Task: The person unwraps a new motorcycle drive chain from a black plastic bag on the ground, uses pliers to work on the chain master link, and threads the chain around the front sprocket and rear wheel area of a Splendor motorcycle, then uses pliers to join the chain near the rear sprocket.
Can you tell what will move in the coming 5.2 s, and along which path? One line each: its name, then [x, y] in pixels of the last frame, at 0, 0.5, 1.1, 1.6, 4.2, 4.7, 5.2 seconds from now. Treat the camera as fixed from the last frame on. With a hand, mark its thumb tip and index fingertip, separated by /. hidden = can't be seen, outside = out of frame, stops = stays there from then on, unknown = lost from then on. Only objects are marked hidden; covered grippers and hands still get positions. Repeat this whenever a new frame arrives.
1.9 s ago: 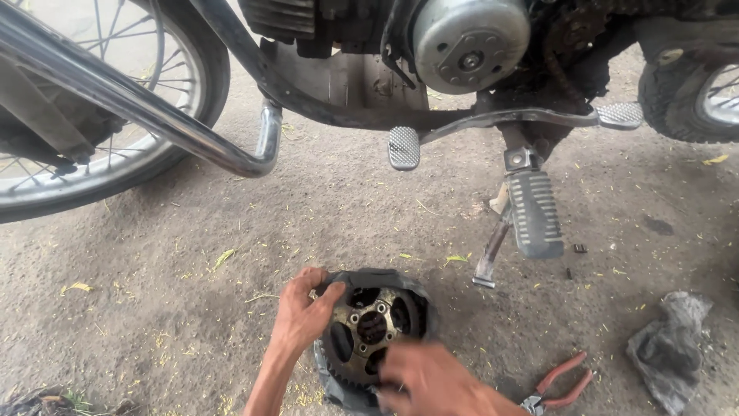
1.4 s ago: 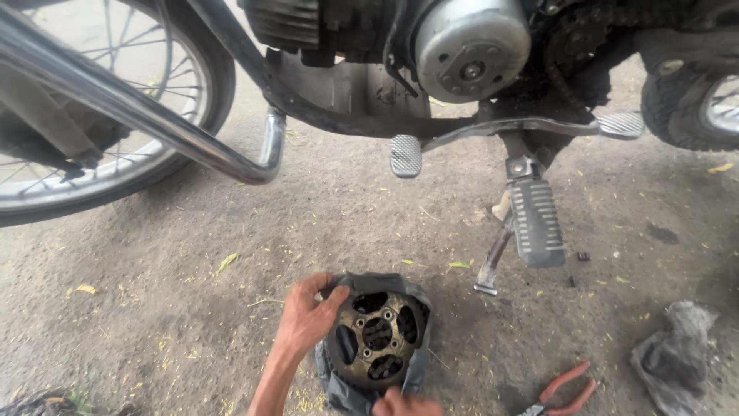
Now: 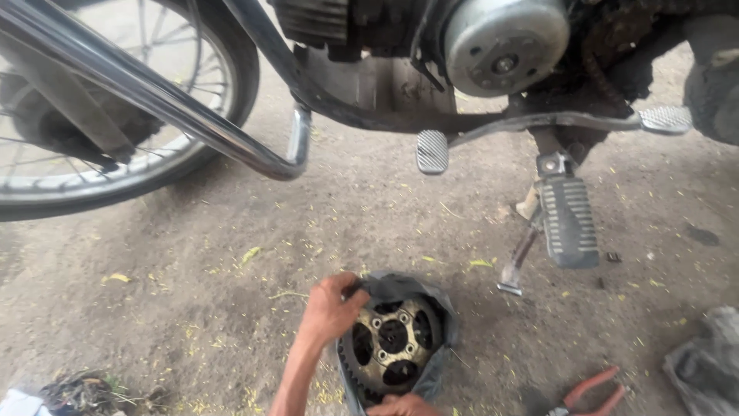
black plastic bag with old sprocket: [395, 343] [410, 344] [413, 345] [409, 343] hidden hidden hidden
red-handled pliers: [587, 399] [587, 399] [587, 399] [587, 399] [587, 399] [587, 399] [579, 346]
left hand: [364, 297]/[363, 292] [402, 301]/[390, 328] [416, 290]/[395, 291] [418, 273]/[405, 274] unknown

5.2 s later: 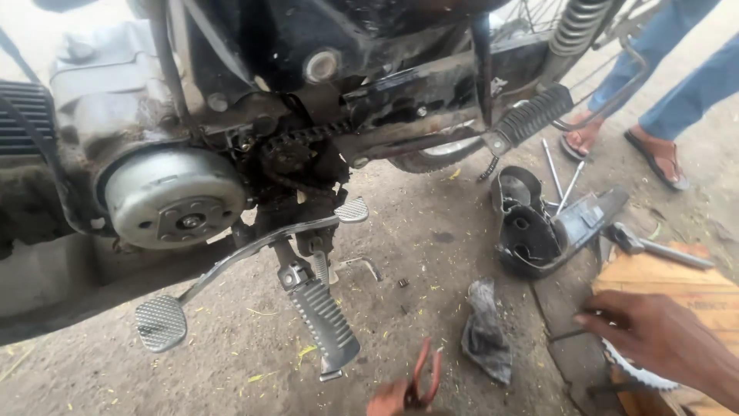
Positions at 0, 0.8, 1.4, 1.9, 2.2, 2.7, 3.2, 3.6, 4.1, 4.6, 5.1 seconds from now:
red-handled pliers: [420, 384] [496, 266] hidden hidden hidden hidden hidden hidden hidden hidden hidden
motorcycle drive chain: [294, 136] [294, 136] [294, 136] [410, 191] [414, 169] [422, 168] [429, 164] [439, 162] [430, 169] [412, 169] [462, 149]
chain master link: [403, 282] [390, 279] [400, 240] [418, 213] [431, 193] [415, 188] [413, 192] [421, 192] hidden hidden hidden
left hand: [417, 393]/[409, 382] [462, 301]/[442, 287] [357, 248]/[325, 249] [342, 196]/[342, 209] [359, 175]/[362, 179] [385, 194]/[379, 200] [396, 191]/[383, 196] [398, 192]/[392, 196] unknown
right hand: [590, 324]/[597, 319] [406, 287]/[400, 284] [398, 250]/[394, 246] [422, 212]/[413, 210] [430, 196]/[422, 199] [417, 187]/[410, 187] [417, 186]/[411, 188] [429, 191]/[416, 195] [493, 156]/[503, 156] [459, 166]/[454, 171] [435, 173]/[430, 179]

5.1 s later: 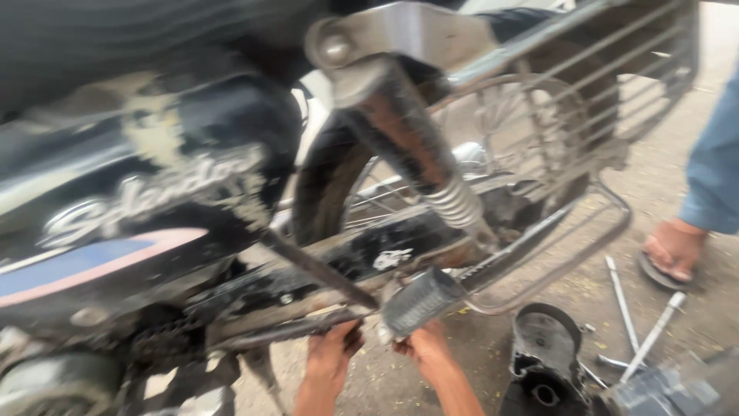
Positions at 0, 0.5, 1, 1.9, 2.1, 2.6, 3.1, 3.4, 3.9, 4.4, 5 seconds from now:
motorcycle drive chain: [364, 329] [353, 326] [352, 328] [349, 323] [354, 329] [334, 332] [355, 329] [350, 326] [349, 329] [346, 330] [339, 338]
left hand: [350, 322]/[348, 319] [348, 306]/[345, 307] [345, 305]/[332, 304] [326, 311]/[331, 305] [341, 311]/[331, 309] [345, 321]/[344, 319] [320, 309]/[327, 308] [325, 305]/[323, 303] [340, 309]/[337, 305] [365, 326]/[367, 327] [354, 361]/[343, 333]
right hand: [398, 318]/[396, 322] [387, 313]/[386, 312] [386, 285]/[372, 301] [372, 287]/[366, 299] [376, 293]/[375, 301] [377, 316]/[384, 317] [388, 302]/[383, 309] [380, 303]/[378, 311] [374, 296]/[373, 306] [377, 414]/[380, 405] outside

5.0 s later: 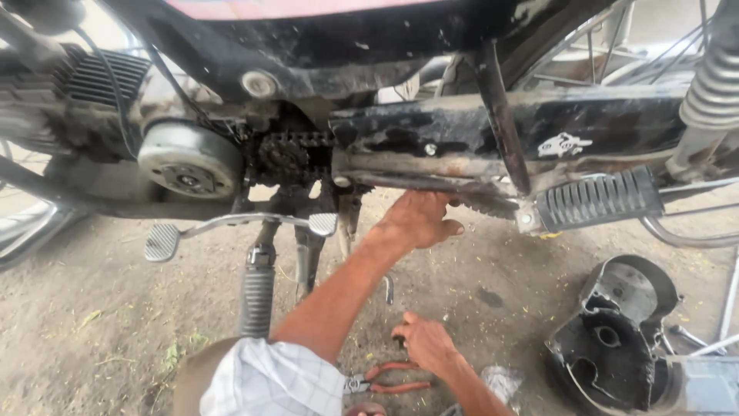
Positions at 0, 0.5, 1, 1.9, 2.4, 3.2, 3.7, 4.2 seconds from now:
left hand: [462, 230]/[454, 201] [451, 211]/[437, 188] [466, 196]/[450, 183] [447, 191]/[440, 187] [458, 190]/[443, 188] [456, 191]/[451, 180] stops
right hand: [408, 343]/[396, 335] [457, 250]/[451, 242] [487, 211]/[487, 204] [473, 202]/[479, 202] [472, 196]/[468, 203] [475, 196]/[475, 188] stops

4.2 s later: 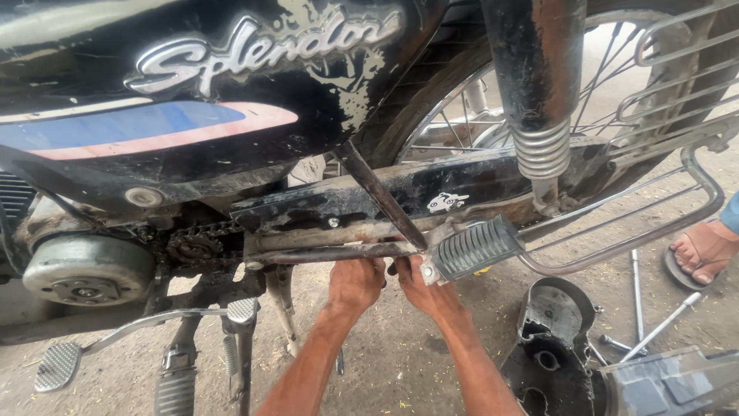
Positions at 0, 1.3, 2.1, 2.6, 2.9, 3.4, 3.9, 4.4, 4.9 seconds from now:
motorcycle drive chain: [388, 262] [400, 260] [401, 261] [395, 260] [395, 266] [392, 262] [395, 263] [395, 263] [409, 259]
left hand: [377, 256]/[374, 247] [386, 254]/[368, 240] [385, 259]/[371, 263] [394, 256]/[372, 250] [388, 262]/[379, 254] [389, 259]/[377, 257] [392, 260]/[378, 255] [393, 261]/[381, 255] [401, 255]/[387, 253]
right hand: [400, 260]/[398, 249] [379, 342]/[376, 323] outside [327, 367]/[332, 349] [406, 278]/[406, 274] [398, 261]/[402, 259] [397, 259]/[396, 261] [405, 260]/[399, 263] outside/[439, 389]

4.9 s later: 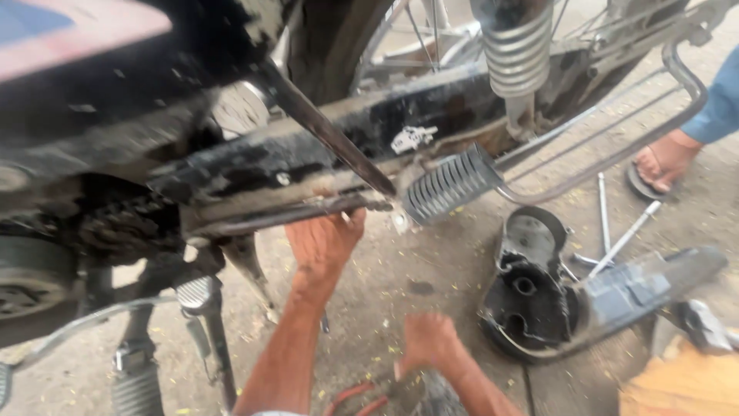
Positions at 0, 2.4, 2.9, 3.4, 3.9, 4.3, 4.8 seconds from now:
red-handled pliers: [358, 398] hidden [375, 275] [378, 276] [378, 271] stops
motorcycle drive chain: [367, 208] [350, 220] [345, 216] stops
left hand: [358, 205]/[343, 205] [326, 199]/[328, 206] [322, 200]/[329, 201] [327, 200]/[331, 203] [324, 200]/[329, 200] [325, 198]/[332, 201] [330, 197]/[332, 199]

